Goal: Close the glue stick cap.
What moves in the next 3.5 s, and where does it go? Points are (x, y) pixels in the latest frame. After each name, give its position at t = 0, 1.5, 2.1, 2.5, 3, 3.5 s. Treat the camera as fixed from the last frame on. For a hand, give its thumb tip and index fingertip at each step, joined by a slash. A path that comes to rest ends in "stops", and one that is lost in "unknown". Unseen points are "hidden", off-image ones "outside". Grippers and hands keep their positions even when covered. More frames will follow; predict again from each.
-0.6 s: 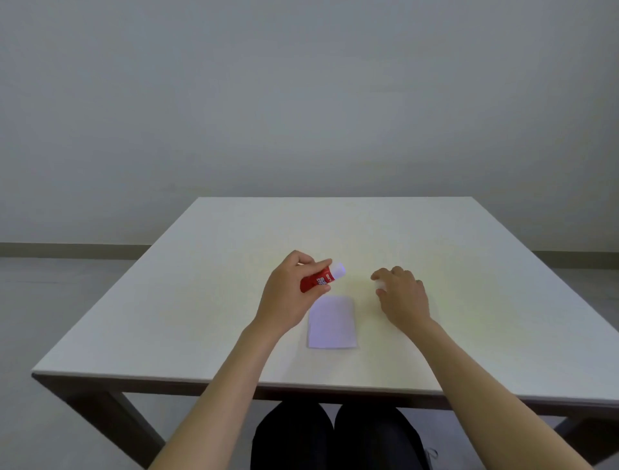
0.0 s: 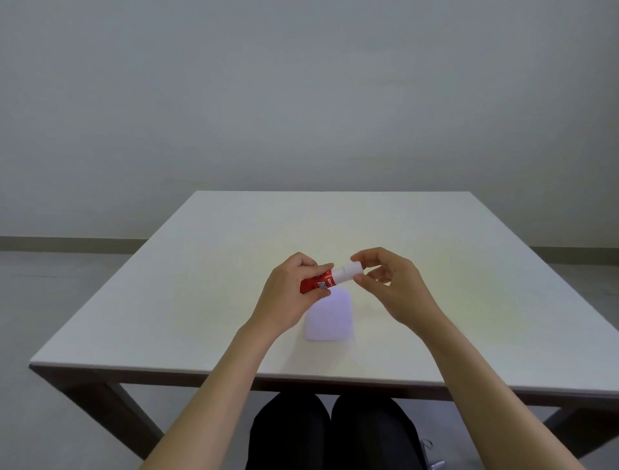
red glue stick: (318, 282) (324, 293) (328, 296) (324, 293) (326, 295) (281, 263)
white glue stick cap: (353, 269) (343, 270) (346, 275) (343, 271) (345, 273) (279, 244)
left hand: (327, 289)/(331, 260) (333, 294)/(338, 280) (338, 296)/(342, 285) (336, 294)/(340, 282) (337, 295)/(339, 281) (289, 260)/(273, 257)
right hand: (355, 274)/(351, 261) (336, 253)/(349, 268) (336, 264)/(341, 270) (341, 266)/(342, 270) (335, 251)/(368, 284) (342, 295)/(344, 304)

